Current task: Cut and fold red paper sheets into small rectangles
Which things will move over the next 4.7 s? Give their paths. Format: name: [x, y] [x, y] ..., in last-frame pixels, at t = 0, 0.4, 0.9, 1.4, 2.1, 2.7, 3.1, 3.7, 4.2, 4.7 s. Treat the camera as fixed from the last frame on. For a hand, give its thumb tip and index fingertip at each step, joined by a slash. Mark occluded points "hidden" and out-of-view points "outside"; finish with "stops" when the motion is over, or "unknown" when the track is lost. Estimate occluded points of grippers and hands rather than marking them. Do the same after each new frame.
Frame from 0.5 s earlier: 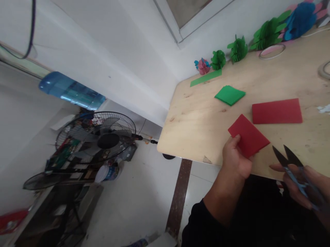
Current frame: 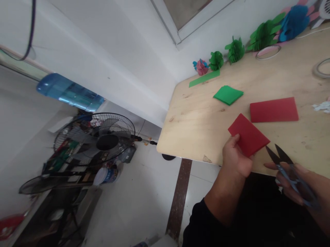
folded red paper: [249, 135] [249, 136] [250, 138] [250, 138] [251, 139] [250, 138] [249, 138] [251, 143] [255, 148] [256, 148]
blue-handled thread snips: hidden [290, 172] [293, 172] [293, 172] [293, 174] [292, 172] [291, 173] [292, 178] [296, 184] [297, 184]
left hand: [239, 134]/[243, 131] [240, 135]/[239, 129] [242, 134]/[240, 132] [243, 134]/[241, 132] [243, 134]/[241, 132] [242, 135]/[239, 131] [241, 135]/[239, 131] [243, 138]/[241, 135] [248, 143]/[244, 138] [248, 144]/[245, 139]

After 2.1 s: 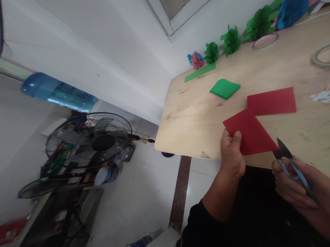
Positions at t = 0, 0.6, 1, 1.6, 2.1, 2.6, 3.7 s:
folded red paper: [249, 133] [248, 133] [247, 132] [249, 137] [253, 142] stops
blue-handled thread snips: [291, 166] [290, 165] [289, 166] [291, 170] [294, 176] stops
left hand: [240, 129]/[239, 126] [240, 129]/[237, 125] [239, 129]/[236, 126] [241, 133]/[238, 129] [246, 137]/[242, 132] [246, 138]/[243, 134] [244, 139]/[241, 135]
right hand: [289, 164]/[295, 186] [290, 165]/[295, 187] [287, 164]/[290, 186] [290, 165]/[283, 184] [296, 171]/[292, 196] [296, 169]/[295, 193] [293, 170]/[289, 194]

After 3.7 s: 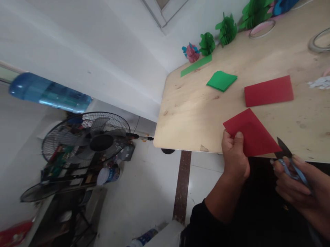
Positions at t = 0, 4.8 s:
blue-handled thread snips: [291, 164] [276, 156]
left hand: [242, 129]/[239, 126] [262, 151]/[253, 126]
right hand: [291, 157]/[286, 180] [267, 160]/[267, 169]

